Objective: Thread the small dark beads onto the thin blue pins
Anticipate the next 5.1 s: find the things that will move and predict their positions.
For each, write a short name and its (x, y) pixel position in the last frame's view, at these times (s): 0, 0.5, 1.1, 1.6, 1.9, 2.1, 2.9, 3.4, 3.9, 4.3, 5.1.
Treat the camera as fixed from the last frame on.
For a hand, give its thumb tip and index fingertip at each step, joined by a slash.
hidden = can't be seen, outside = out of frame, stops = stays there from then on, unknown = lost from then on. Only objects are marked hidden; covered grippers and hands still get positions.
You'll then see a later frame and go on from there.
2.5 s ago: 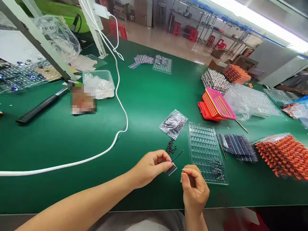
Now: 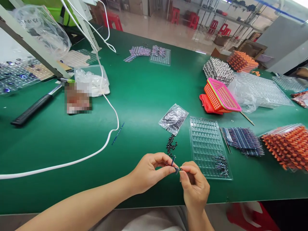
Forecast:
bunch of thin blue pins: (176, 169) (176, 167) (176, 167) (176, 168) (173, 173) (172, 174) (171, 174) (171, 174) (171, 175) (170, 176) (170, 180)
small dark bead: (180, 169) (180, 169) (180, 169) (179, 169) (179, 170) (178, 171) (177, 170) (177, 170) (176, 170) (176, 173) (176, 177)
left hand: (177, 170)/(172, 170) (176, 169)/(172, 169) (176, 169)/(174, 169) (174, 169)/(174, 170) (175, 171)/(172, 168) (174, 173)/(171, 168) (175, 170)/(170, 169) (174, 170)/(170, 170) (175, 170)/(169, 169) (174, 172)/(170, 172) (173, 176)/(171, 177)
right hand: (181, 172)/(180, 171) (181, 171)/(180, 171) (181, 171)/(180, 171) (180, 171)/(179, 170) (179, 170)/(178, 170) (179, 172)/(178, 171) (179, 170)/(177, 170) (178, 170)/(178, 171) (178, 170)/(177, 171) (177, 173)/(177, 174) (176, 178)/(176, 176)

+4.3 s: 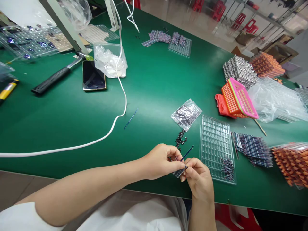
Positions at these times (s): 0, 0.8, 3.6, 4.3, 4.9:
bunch of thin blue pins: (180, 170) (180, 173) (184, 166) (186, 168) (179, 146)
small dark bead: (186, 167) (186, 171) hidden (236, 170) hidden
left hand: (186, 167)/(181, 165) (184, 170)/(181, 170) (185, 168)/(184, 169) (189, 165)/(183, 168) (181, 144)/(177, 145)

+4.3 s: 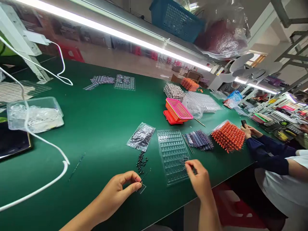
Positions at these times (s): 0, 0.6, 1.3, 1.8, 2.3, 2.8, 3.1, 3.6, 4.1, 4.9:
bunch of thin blue pins: (141, 187) (133, 169) (134, 172) (135, 176) (141, 180) (139, 180) (140, 180) (142, 181) (142, 182) (137, 182)
left hand: (143, 181)/(140, 188) (133, 166)/(132, 169) (134, 167)/(132, 171) (136, 173)/(135, 175) (139, 180)/(139, 183) (139, 178)/(135, 181) (140, 180)/(137, 182) (140, 182)/(138, 184) (140, 184)/(138, 185) (137, 178)/(134, 180)
right hand: (185, 165)/(183, 166) (166, 172)/(164, 168) (144, 174)/(142, 176) (145, 172)/(143, 178) (147, 177)/(144, 177) (148, 175)/(148, 175) (148, 175)/(148, 175) (149, 176)/(148, 175) (149, 177)/(148, 175) (149, 179)/(146, 175)

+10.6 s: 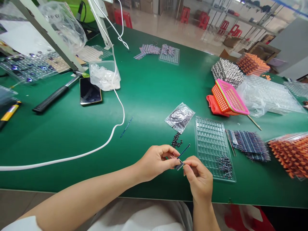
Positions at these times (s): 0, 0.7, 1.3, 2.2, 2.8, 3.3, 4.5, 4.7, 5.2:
bunch of thin blue pins: (180, 164) (179, 167) (178, 168) (178, 171) (178, 171) (177, 172) (177, 170) (178, 165) (180, 162)
small dark bead: (184, 164) (183, 166) (183, 165) (183, 169) (182, 170) (182, 170) (182, 169) (182, 164) (185, 162)
left hand: (181, 163)/(179, 159) (180, 164)/(176, 165) (180, 165)/(176, 165) (180, 168)/(176, 169) (179, 169)/(176, 170) (179, 169)/(176, 172) (180, 167)/(176, 169) (180, 163)/(175, 164) (181, 164)/(180, 156)
right hand: (185, 166)/(183, 167) (185, 166)/(183, 167) (185, 166)/(182, 167) (183, 170)/(183, 168) (182, 171)/(182, 168) (182, 172)/(182, 170) (182, 168)/(182, 168) (186, 166)/(183, 162) (185, 162)/(184, 162)

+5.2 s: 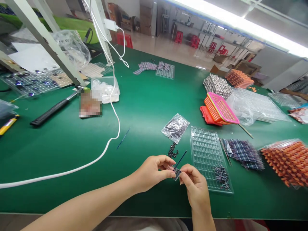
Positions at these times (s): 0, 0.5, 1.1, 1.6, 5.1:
small dark bead: (181, 173) (180, 173) (199, 175) (227, 169) hidden
left hand: (177, 175)/(176, 166) (176, 171)/(174, 174) (174, 165)/(170, 169) (175, 165)/(172, 168) unknown
right hand: (182, 173)/(181, 173) (181, 174)/(179, 175) (203, 179)/(200, 178) (231, 173)/(227, 170) unknown

